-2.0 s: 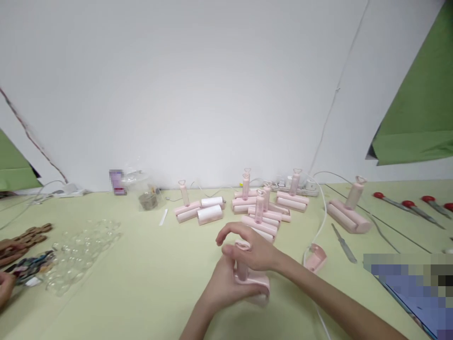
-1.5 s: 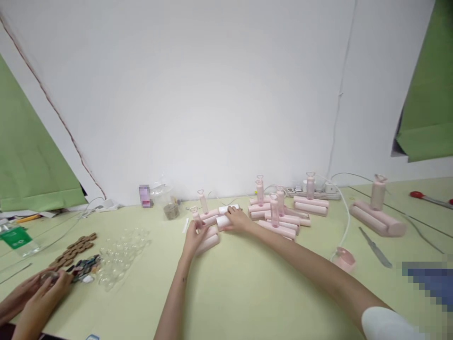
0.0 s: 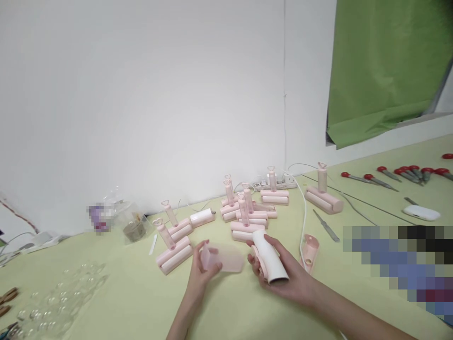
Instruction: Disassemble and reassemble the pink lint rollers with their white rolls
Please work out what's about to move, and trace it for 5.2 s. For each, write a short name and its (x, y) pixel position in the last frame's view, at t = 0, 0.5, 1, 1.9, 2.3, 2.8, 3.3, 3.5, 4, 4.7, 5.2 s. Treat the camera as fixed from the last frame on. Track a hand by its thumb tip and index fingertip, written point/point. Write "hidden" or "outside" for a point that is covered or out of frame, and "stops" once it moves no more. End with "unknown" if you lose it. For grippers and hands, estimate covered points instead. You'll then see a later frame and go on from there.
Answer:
white lint roll: (269, 258) (258, 265) (265, 290) (237, 255) (247, 258) (254, 264) (244, 265) (235, 265) (220, 275) (226, 277) (232, 261)
translucent pink roller cover: (222, 259) (203, 274) stops
pink roller frame: (309, 252) (309, 252) (309, 252) (309, 252) (309, 252) (309, 252) (309, 252) (309, 252) (295, 262) (312, 252) (247, 259)
round pink end cap: hidden (238, 254) (234, 254) (214, 249) (226, 256) (229, 261) hidden hidden hidden hidden hidden
round pink end cap: hidden (247, 278) (262, 315) (266, 278) (272, 263) (282, 271) (260, 282) (249, 287) (224, 299) (230, 302) (242, 284)
left hand: (218, 259)/(207, 241) (244, 253)/(242, 244) (230, 253)/(233, 247) (222, 255)/(216, 245) (236, 266)/(227, 256) (239, 264)/(229, 257) (230, 255)/(223, 246) (223, 249)/(230, 245) (214, 247)/(222, 254) (221, 249)/(228, 257) (223, 236)/(227, 237)
right hand: (263, 236)/(250, 241) (249, 244)/(244, 259) (249, 261)/(245, 287) (256, 245)/(254, 256) (261, 243)/(256, 243) (267, 245)/(260, 247) (264, 250)/(253, 258) (249, 271)/(241, 264) (311, 270)/(302, 269) (293, 228)/(289, 246) (239, 232)/(240, 246)

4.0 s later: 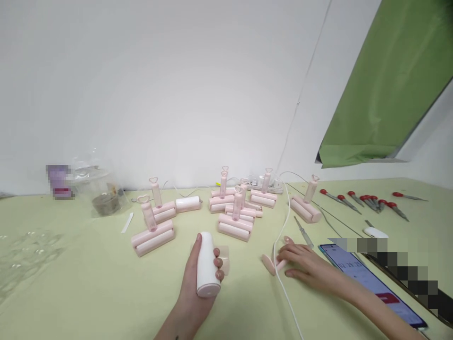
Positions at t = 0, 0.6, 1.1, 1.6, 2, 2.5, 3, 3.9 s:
white lint roll: (207, 265) (213, 269) (225, 253) (218, 270) (231, 304) (233, 307) (229, 292) (214, 264)
translucent pink roller cover: (222, 259) (222, 259) (222, 259) (222, 259) (222, 259) (222, 259) (222, 259) (216, 273)
pink roller frame: (278, 262) (307, 258) (247, 256) (246, 287) (249, 332) (251, 332) (246, 298) (215, 253)
round pink end cap: (208, 291) (214, 294) (232, 278) hidden hidden hidden hidden hidden
left hand: (204, 236)/(211, 245) (212, 239)/(217, 249) (221, 226)/(221, 228) (242, 263)/(226, 239) (257, 330)/(248, 277) outside/(247, 285) (246, 323)/(238, 285) (200, 288)/(197, 257)
right hand: (291, 271)/(282, 269) (292, 230)/(281, 246) (237, 226)/(233, 239) (237, 245)/(225, 246) (255, 293)/(252, 299) (264, 305)/(267, 312) (254, 299)/(254, 286) (197, 260)/(193, 249)

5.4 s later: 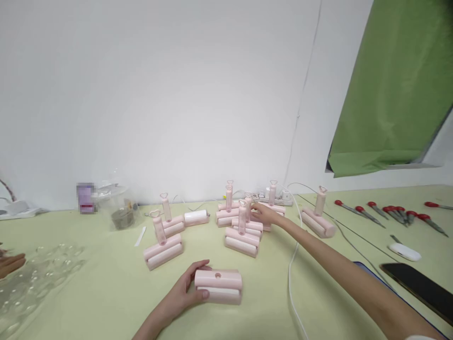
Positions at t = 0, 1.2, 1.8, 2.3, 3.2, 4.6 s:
white lint roll: (219, 294) (219, 293) (220, 294) (228, 305) (229, 303) (230, 307)
translucent pink roller cover: (219, 299) (219, 299) (220, 300) (228, 313) (230, 310) (230, 314)
pink roller frame: (218, 279) (218, 278) (220, 280) (227, 291) (227, 290) (232, 294)
translucent pink roller handle: hidden hidden hidden (262, 258) (230, 272) (230, 261)
left hand: (208, 291)/(209, 262) (208, 294)/(209, 265) (209, 293)/(210, 266) (219, 315)/(216, 274) (224, 311)/(220, 278) (253, 274)/(243, 268)
right hand: (249, 213)/(247, 211) (245, 210)/(244, 206) (272, 219)/(273, 218) (259, 257)/(254, 244) (228, 263)/(229, 266) (223, 246)/(214, 259)

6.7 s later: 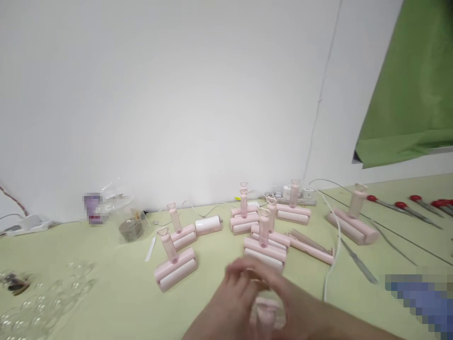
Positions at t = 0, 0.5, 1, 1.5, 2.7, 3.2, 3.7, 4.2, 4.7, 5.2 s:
white lint roll: hidden (196, 297) (186, 295) stops
translucent pink roller cover: hidden (198, 304) (188, 302) (184, 302) stops
pink roller frame: hidden (193, 285) (184, 281) stops
translucent pink roller handle: (266, 319) (187, 265) (176, 260) stops
white lint roll: (207, 224) (207, 224) (207, 224) (207, 224) (205, 225) (244, 239) (281, 320) (292, 310) (313, 293) (326, 281)
translucent pink roller cover: (209, 230) (209, 230) (209, 230) (209, 230) (207, 232) (245, 250) (282, 322) (243, 289) (256, 332) (263, 330)
pink roller frame: (311, 249) (311, 249) (311, 249) (320, 253) (277, 319) (249, 292) (259, 299) (277, 314) stops
translucent pink roller handle: (309, 241) (309, 241) hidden hidden (268, 293) (238, 270) (241, 270) (244, 272) (247, 273) (247, 273)
round pink end cap: hidden hidden hidden hidden hidden hidden hidden (269, 292) (290, 303) (297, 297)
round pink end cap: hidden hidden hidden hidden hidden hidden hidden (282, 324) (301, 303) (314, 287)

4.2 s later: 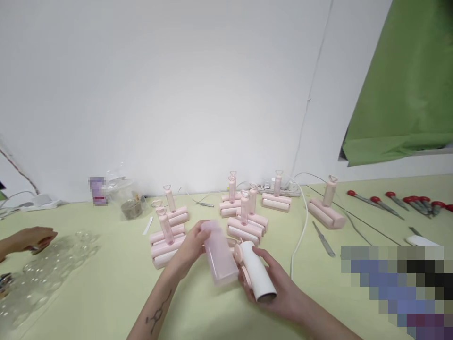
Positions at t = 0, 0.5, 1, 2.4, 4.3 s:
white lint roll: (258, 271) (273, 255) (286, 247) (243, 255) (197, 237)
translucent pink roller cover: (220, 254) (228, 286) (235, 288) stops
pink roller frame: (231, 242) (231, 242) (231, 242) hidden (222, 255)
round pink end cap: (239, 253) (252, 259) (262, 260) (219, 245) (179, 242)
round pink end cap: (246, 276) (260, 258) (271, 247) (270, 264) hidden
left hand: (212, 228)/(215, 227) (220, 293)/(221, 260) (262, 265)/(268, 267) (226, 257)/(221, 238) (178, 236)/(202, 226)
right hand: (251, 248)/(241, 259) (267, 235)/(255, 237) (281, 226)/(264, 221) (263, 241)/(253, 235) (220, 255)/(219, 253)

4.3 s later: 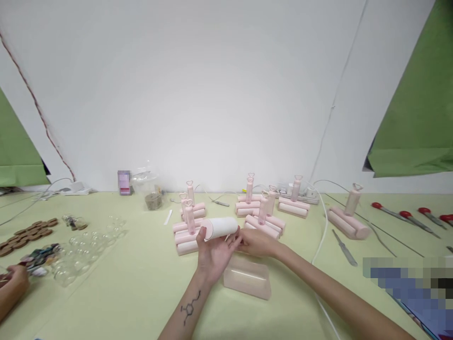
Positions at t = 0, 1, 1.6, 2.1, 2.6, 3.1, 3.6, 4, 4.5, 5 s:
white lint roll: (223, 227) (252, 252) (241, 268) (263, 285) (256, 273) (251, 273) (250, 280) (250, 285) (253, 292) (251, 293)
translucent pink roller cover: (247, 279) (247, 279) (247, 279) (247, 279) (247, 279) (247, 279) (254, 293) (255, 297) (254, 300) (252, 299)
pink roller frame: (244, 246) (268, 259) (255, 272) (275, 293) (270, 270) (261, 265) (248, 265) (247, 269) (253, 278) (251, 277)
left hand: (205, 225)/(225, 218) (268, 289)/(237, 226) (254, 253)/(248, 238) (284, 323)/(271, 269) (269, 286)/(264, 252) (248, 293)/(230, 224) (239, 299)/(234, 265) (240, 302)/(237, 271) (239, 304)/(238, 270) (237, 305)/(232, 274)
right hand: (238, 249)/(238, 247) (258, 222)/(249, 221) (254, 246)/(250, 244) (283, 294)/(280, 290) (273, 279)/(272, 271) (261, 256)/(258, 244) (240, 265)/(232, 259) (239, 276)/(233, 271) (238, 250)/(236, 244) (234, 236)/(236, 232)

